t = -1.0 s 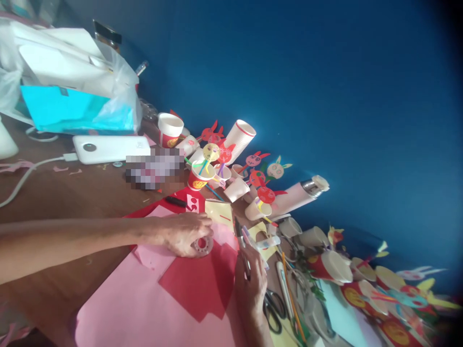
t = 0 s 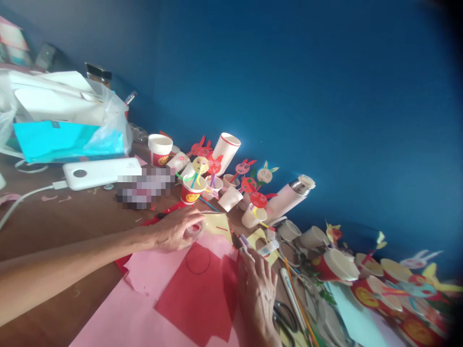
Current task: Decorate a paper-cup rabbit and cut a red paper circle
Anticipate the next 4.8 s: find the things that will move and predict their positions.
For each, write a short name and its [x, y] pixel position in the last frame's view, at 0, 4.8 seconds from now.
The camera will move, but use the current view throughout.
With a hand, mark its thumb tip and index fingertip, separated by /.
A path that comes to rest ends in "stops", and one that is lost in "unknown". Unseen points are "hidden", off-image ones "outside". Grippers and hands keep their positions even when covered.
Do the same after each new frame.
red paper sheet: [199, 292] [177, 186]
black and silver pen: [244, 250] [249, 275]
small clear tape roll: [194, 229] [186, 236]
black-handled scissors: [283, 315] [291, 308]
left hand: [192, 234]/[207, 223] [192, 206]/[171, 222]
right hand: [243, 264]/[239, 253] [296, 338]/[283, 284]

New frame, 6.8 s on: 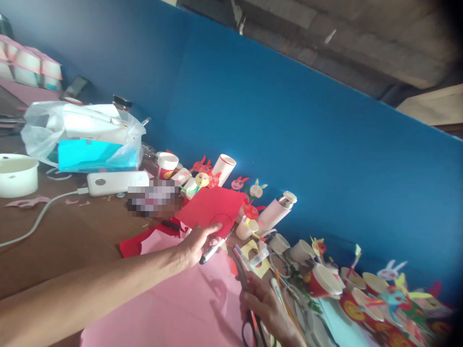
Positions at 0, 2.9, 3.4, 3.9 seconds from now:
black and silver pen: [213, 251] hidden [207, 257] [200, 247]
black-handled scissors: [247, 297] [228, 308] [233, 320] [235, 319]
right hand: [240, 292]/[236, 283] [221, 314]/[223, 313] [250, 341]/[235, 321] outside/[238, 323]

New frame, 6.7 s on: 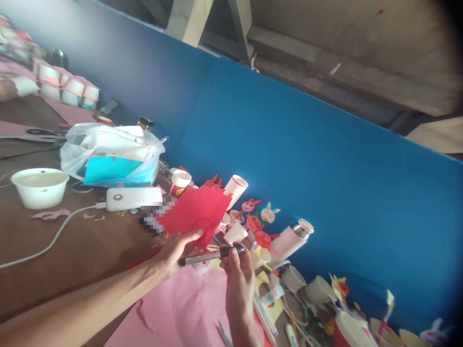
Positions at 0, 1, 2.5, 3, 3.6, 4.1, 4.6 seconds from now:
red paper sheet: [197, 214] [218, 208] [208, 193] [211, 192] stops
black and silver pen: [211, 254] [239, 293] [230, 285] [230, 285] hidden hidden hidden
black-handled scissors: [225, 336] hidden hidden hidden [231, 245] stops
left hand: [204, 232]/[199, 237] [224, 225]/[215, 244] [222, 209]/[213, 229] unknown
right hand: [234, 248]/[232, 245] [243, 255]/[240, 250] unknown

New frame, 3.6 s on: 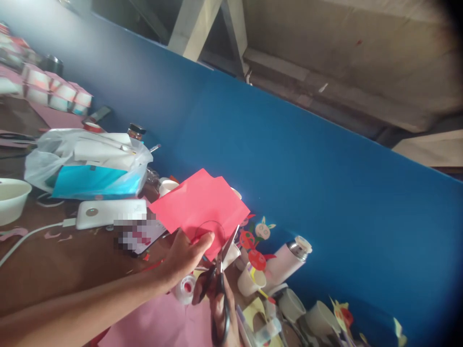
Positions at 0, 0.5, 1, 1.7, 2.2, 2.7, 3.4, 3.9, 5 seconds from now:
left hand: [210, 233]/[200, 250] [211, 236]/[199, 256] [213, 238]/[199, 258] [213, 238]/[199, 259] [214, 237]/[201, 257] [214, 236]/[202, 258] [212, 237]/[202, 255] [213, 236]/[202, 256] [221, 237]/[221, 237]
right hand: [216, 275]/[217, 260] [215, 304]/[209, 272] [218, 306]/[207, 279] [220, 303]/[202, 286] [220, 304]/[205, 276] [221, 303]/[205, 275] [221, 301]/[205, 277] [219, 302]/[206, 275] [221, 305]/[201, 287]

